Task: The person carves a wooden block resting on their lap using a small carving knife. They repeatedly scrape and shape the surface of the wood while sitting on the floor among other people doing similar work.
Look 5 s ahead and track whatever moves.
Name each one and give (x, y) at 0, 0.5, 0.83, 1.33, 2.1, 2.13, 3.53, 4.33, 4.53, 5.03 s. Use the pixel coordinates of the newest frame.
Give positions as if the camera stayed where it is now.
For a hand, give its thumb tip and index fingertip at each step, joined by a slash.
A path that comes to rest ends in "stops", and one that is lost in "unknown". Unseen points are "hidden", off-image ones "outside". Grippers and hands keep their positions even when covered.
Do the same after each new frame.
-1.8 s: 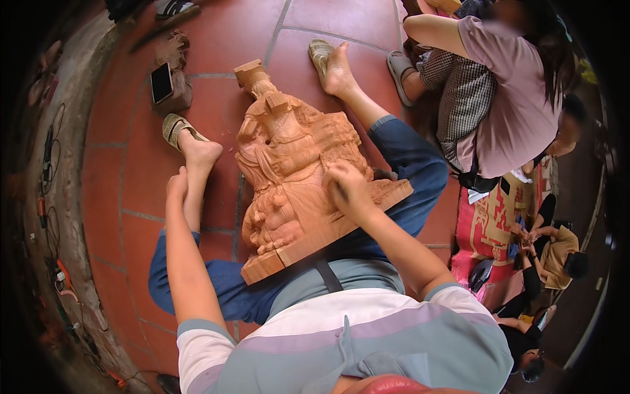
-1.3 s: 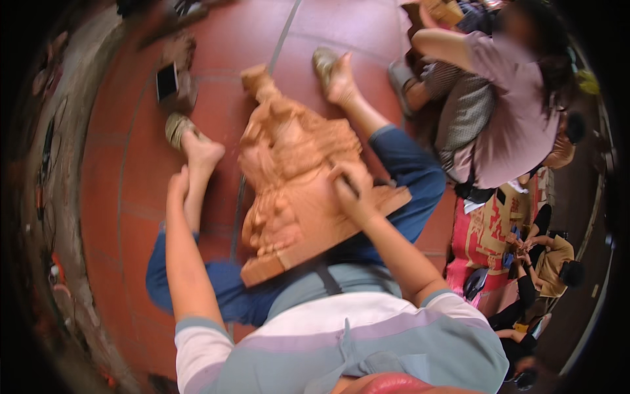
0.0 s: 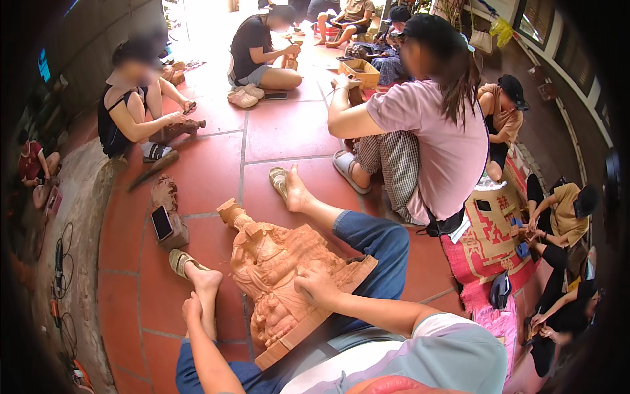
dark flat carving knife: (306, 292) (312, 283) (309, 286) (313, 282) (287, 246) (278, 248) (273, 258) (251, 271) (261, 267) (270, 266)
right hand: (303, 286)/(302, 287) (307, 282)/(307, 283) (307, 284)/(305, 287) (310, 280)/(307, 282) (277, 250)/(274, 246) (268, 253)/(265, 250) (259, 270)/(260, 266) (244, 280)/(246, 277) (252, 278)/(254, 274) (263, 262)/(266, 264)

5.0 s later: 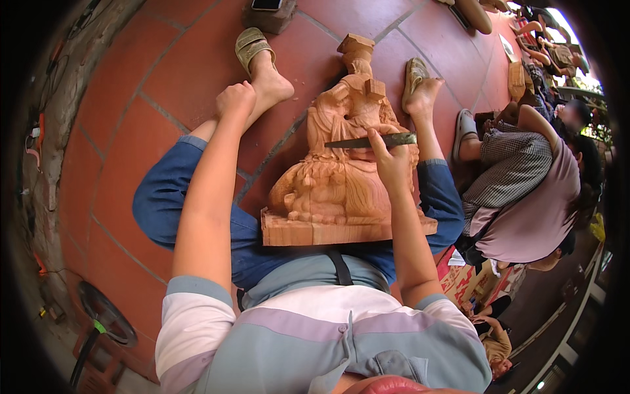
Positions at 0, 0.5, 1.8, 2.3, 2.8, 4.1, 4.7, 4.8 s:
dark flat carving knife: (372, 142) (303, 173) (291, 191) (315, 154) (304, 165) (309, 122) (318, 112) (309, 124)
right hand: (371, 132)/(367, 135) (303, 176)/(302, 169) (289, 195)/(288, 186) (300, 159)/(302, 152) (299, 172)/(299, 169) (299, 140)/(302, 133) (316, 128)/(318, 120) (302, 146)/(302, 137)

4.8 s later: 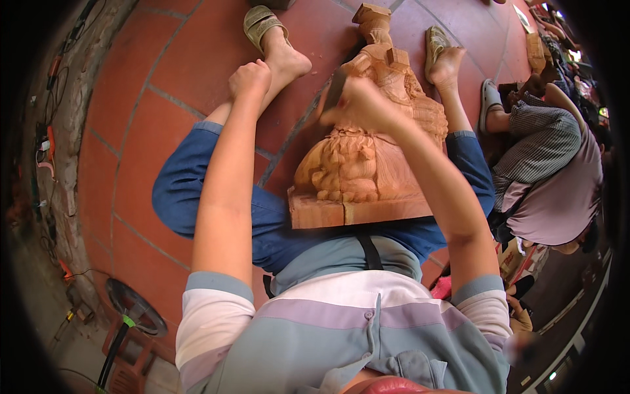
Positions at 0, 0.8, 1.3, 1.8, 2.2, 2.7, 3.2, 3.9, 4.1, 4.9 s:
dark flat carving knife: (333, 97) (341, 102) (324, 119) (342, 83) (340, 81) (330, 93) (304, 116) (301, 114) (299, 105) (291, 122)
left hand: (259, 60)/(253, 74) (262, 59)/(253, 72) (258, 60)/(252, 73) (261, 60)/(256, 75) (259, 62)/(251, 77) (253, 75)/(240, 82) (255, 72)/(242, 82) (254, 71)/(242, 81) (266, 78)/(246, 73) (269, 98)/(242, 77)
right hand: (326, 120)/(326, 111) (331, 123)/(332, 115) (326, 136)/(323, 124) (332, 108)/(334, 97) (327, 102)/(332, 92) (320, 113)/(322, 105) (305, 135)/(301, 128) (301, 139)/(298, 131) (301, 128)/(298, 120) (299, 141)/(296, 131)

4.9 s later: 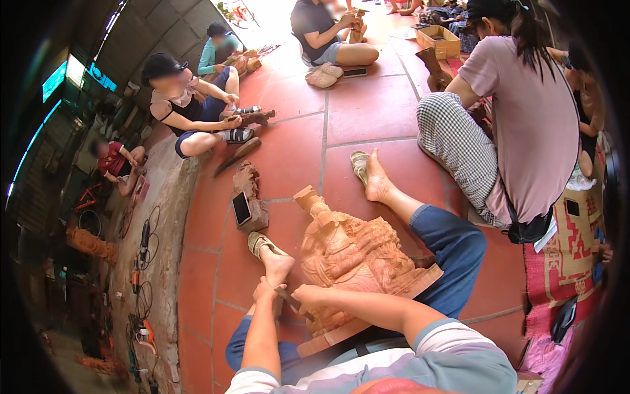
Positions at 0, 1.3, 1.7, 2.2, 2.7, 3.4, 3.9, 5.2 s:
dark flat carving knife: (289, 299) (294, 302) (304, 286) (306, 269) (299, 307) (296, 286) (300, 296) (297, 279)
left hand: (286, 287)/(266, 281) (277, 273)/(270, 280) (281, 269)/(273, 276) (282, 270)/(273, 277) (279, 269)/(274, 278) (271, 268)/(273, 278) stops
right hand: (299, 308)/(296, 303) (303, 314)/(301, 311) (309, 305)/(306, 299) (304, 280)/(303, 274) (305, 314)/(304, 308) (296, 303)/(297, 297) (307, 313)/(306, 307) (299, 295)/(298, 290)

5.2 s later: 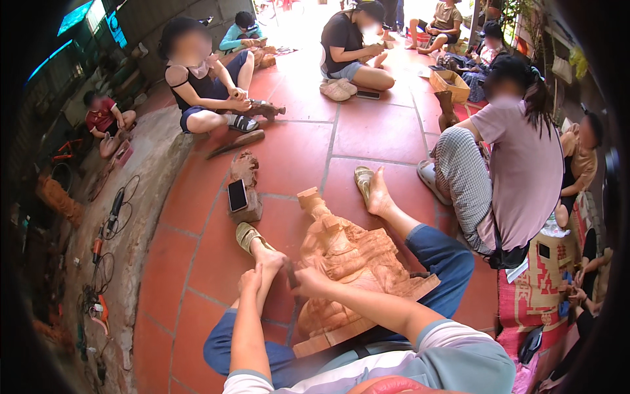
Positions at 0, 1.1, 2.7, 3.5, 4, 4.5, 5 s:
dark flat carving knife: (292, 277) (296, 279) (286, 296) (285, 296) (292, 280) (287, 298) (291, 287)
right hand: (293, 294)/(291, 288) (296, 299)/(295, 294) (296, 306)/(294, 303) (294, 304)/(292, 300) (294, 299)/(293, 295) (298, 313)/(294, 310) (295, 302)/(294, 298)

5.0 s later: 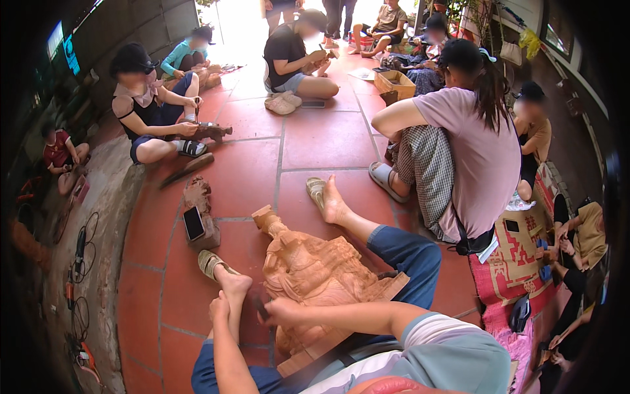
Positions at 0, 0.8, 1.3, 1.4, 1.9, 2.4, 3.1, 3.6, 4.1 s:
dark flat carving knife: (262, 309) (257, 323) (272, 287) (270, 296) (271, 316) (273, 334) (270, 313) (269, 293) (266, 298)
right hand: (269, 323)/(267, 320) (274, 330)/(269, 325) (275, 312)/(273, 309) (275, 317)/(273, 314) (280, 332)/(276, 328) (276, 335)/(274, 330) (279, 325)/(276, 319) (275, 313)/(273, 307) (271, 315)/(270, 310)

